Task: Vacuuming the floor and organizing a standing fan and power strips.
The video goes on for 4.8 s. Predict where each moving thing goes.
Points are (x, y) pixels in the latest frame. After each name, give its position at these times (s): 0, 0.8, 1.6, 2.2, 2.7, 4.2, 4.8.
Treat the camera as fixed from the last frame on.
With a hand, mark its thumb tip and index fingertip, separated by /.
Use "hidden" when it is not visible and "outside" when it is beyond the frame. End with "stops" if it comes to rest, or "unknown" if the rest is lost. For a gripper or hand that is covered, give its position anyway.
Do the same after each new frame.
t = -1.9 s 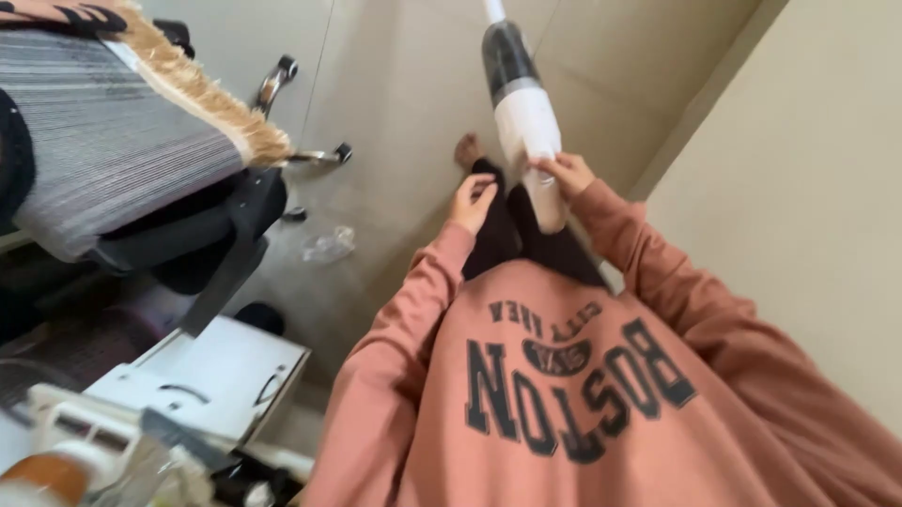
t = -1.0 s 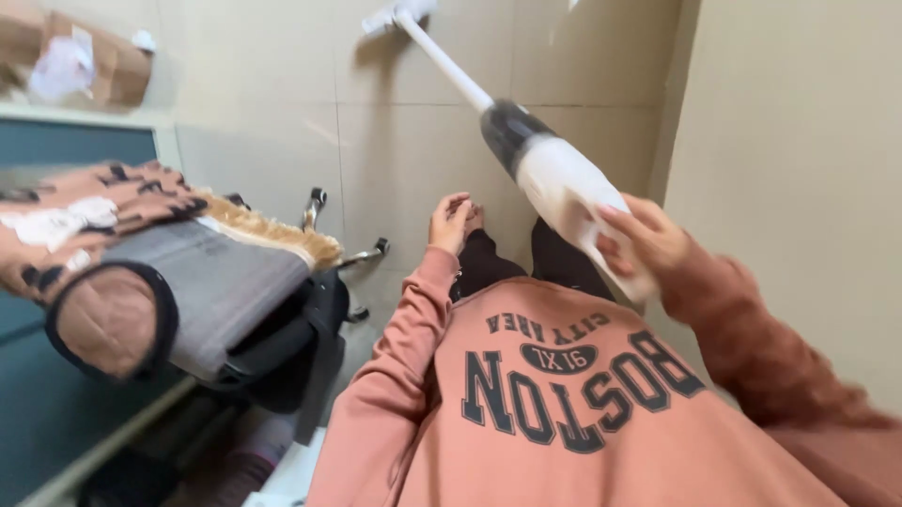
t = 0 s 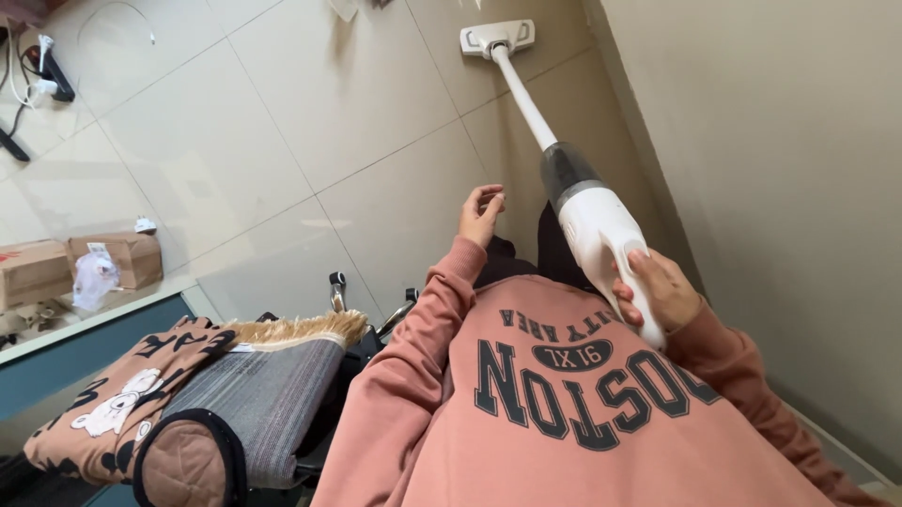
white stick vacuum cleaner: (568, 173) (587, 1) outside outside outside outside outside
left hand: (500, 195)/(500, 186) (511, 96)/(510, 90) outside outside outside outside outside
right hand: (634, 252)/(616, 269) (660, 64)/(638, 89) outside outside outside outside outside

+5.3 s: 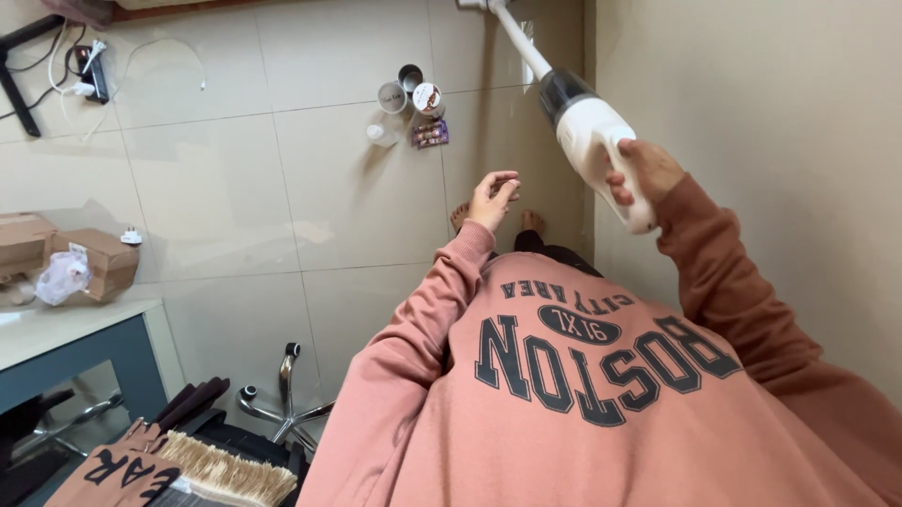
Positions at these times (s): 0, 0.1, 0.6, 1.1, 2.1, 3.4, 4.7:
white stick vacuum cleaner: (567, 97) (563, 85) (572, 111) (565, 126) (581, 148) (608, 99) (597, 44)
left hand: (513, 182)/(515, 174) (510, 181)/(512, 174) (503, 186)/(505, 179) (505, 186)/(506, 179) (495, 184)/(498, 177) (505, 188)/(506, 181) (518, 156)/(519, 151)
right hand: (622, 144)/(610, 160) (621, 130)/(605, 148) (640, 158)/(627, 172) (613, 182)/(605, 198) (648, 216)/(622, 228) (650, 154)/(638, 172) (710, 101)/(701, 91)

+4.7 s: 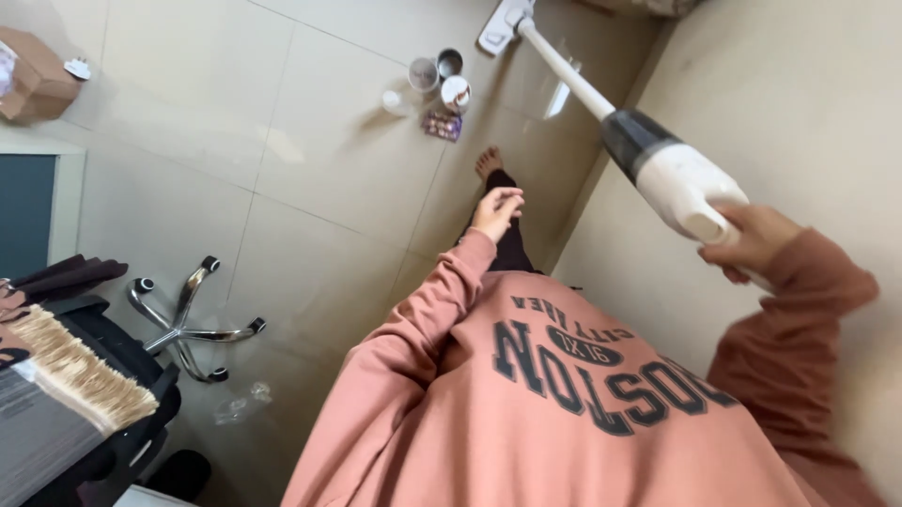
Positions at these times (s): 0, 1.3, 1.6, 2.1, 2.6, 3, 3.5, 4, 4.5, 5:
white stick vacuum cleaner: (637, 144) outside outside outside outside outside outside outside outside outside
left hand: (517, 195)/(520, 189) (551, 22)/(550, 15) outside outside outside outside outside outside outside outside
right hand: (703, 249)/(700, 233) outside outside outside outside outside outside outside outside outside

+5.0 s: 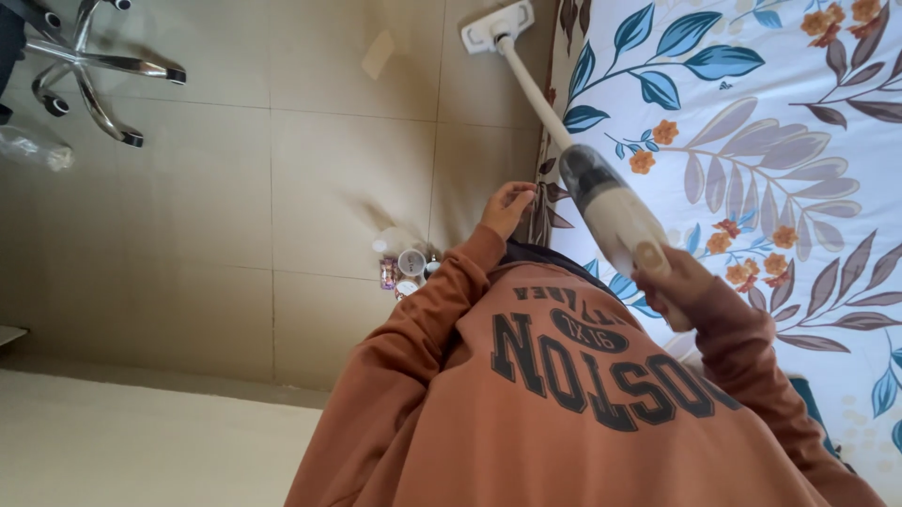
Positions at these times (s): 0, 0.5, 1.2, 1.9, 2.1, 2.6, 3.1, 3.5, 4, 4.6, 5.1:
white stick vacuum cleaner: (591, 176) (545, 145) (474, 6) (470, 73) (453, 62) outside outside outside outside outside outside
left hand: (530, 192)/(533, 187) (505, 180)/(510, 175) (435, 97)/(441, 94) (440, 90)/(446, 88) (435, 92)/(441, 90) (379, 62)/(386, 60) (363, 17)/(369, 15) outside outside outside outside
right hand: (643, 261)/(638, 279) (589, 236)/(589, 238) (516, 82)/(517, 88) (539, 162)/(543, 168) (525, 149)/(522, 150) (424, 35)/(425, 39) outside outside outside outside outside

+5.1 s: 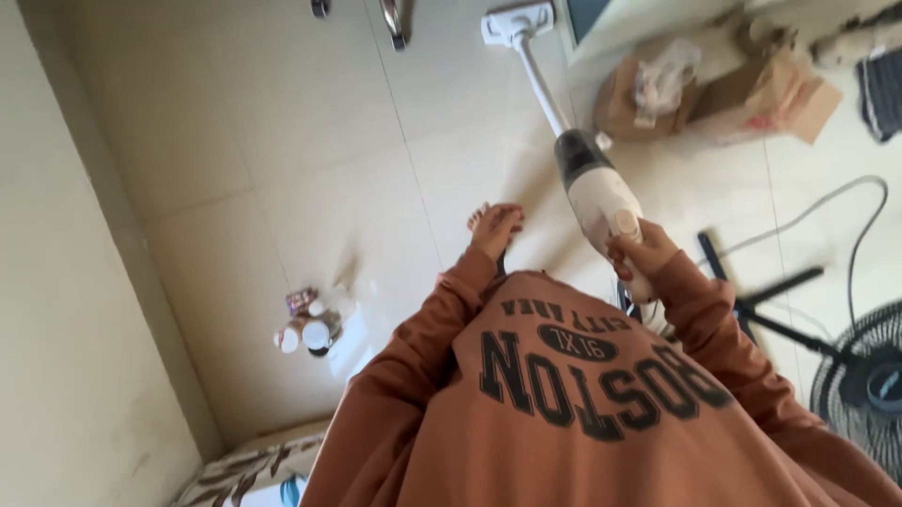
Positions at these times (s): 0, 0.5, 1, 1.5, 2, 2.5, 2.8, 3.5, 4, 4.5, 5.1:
white stick vacuum cleaner: (581, 158) (592, 78) (716, 63) (722, 104) (664, 111) (557, 113) (499, 109) (474, 27) outside outside outside
left hand: (516, 215)/(520, 209) (523, 180)/(525, 174) (602, 165)/(602, 158) (609, 162)/(607, 154) (600, 176)/(596, 167) (551, 168)/(549, 162) (508, 150)/(505, 144) (480, 113)/(478, 110) (491, 59)/(486, 56) (503, 52)/(496, 51) (499, 72)/(493, 71)
right hand: (611, 244)/(608, 244) (628, 154)/(628, 156) (836, 116)/(827, 118) (890, 122)/(879, 124) (818, 96)/(811, 95) (680, 97)/(676, 95) (615, 92)/(613, 88) outside outside outside outside

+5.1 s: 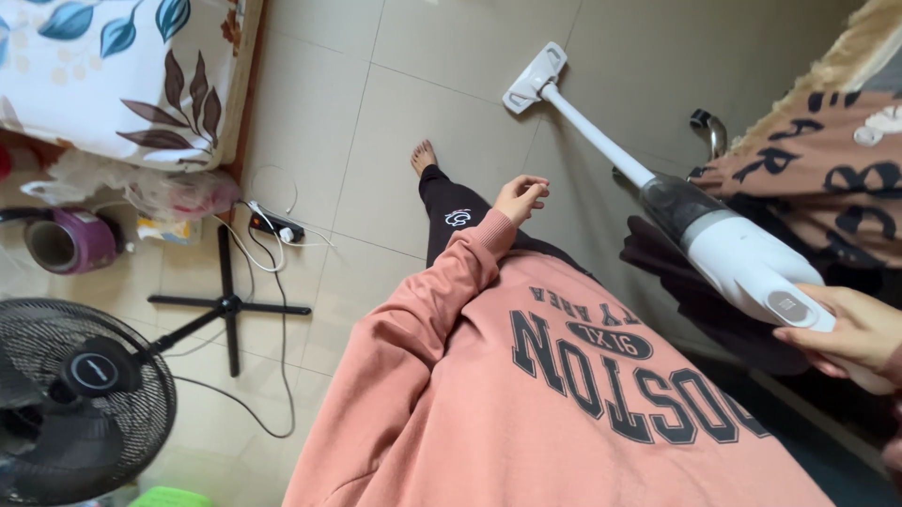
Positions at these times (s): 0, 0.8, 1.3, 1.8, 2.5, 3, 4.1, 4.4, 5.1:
white stick vacuum cleaner: (681, 210) (546, 26) outside outside outside outside outside outside outside
left hand: (542, 184)/(547, 183) (463, 82)/(470, 81) (410, 74)/(416, 71) (413, 37)/(418, 34) (434, 13)/(437, 11) outside (357, 27)/(359, 23) (347, 34)/(349, 30) outside
right hand: (771, 332)/(763, 311) (682, 83)/(673, 80) outside outside outside outside outside outside outside

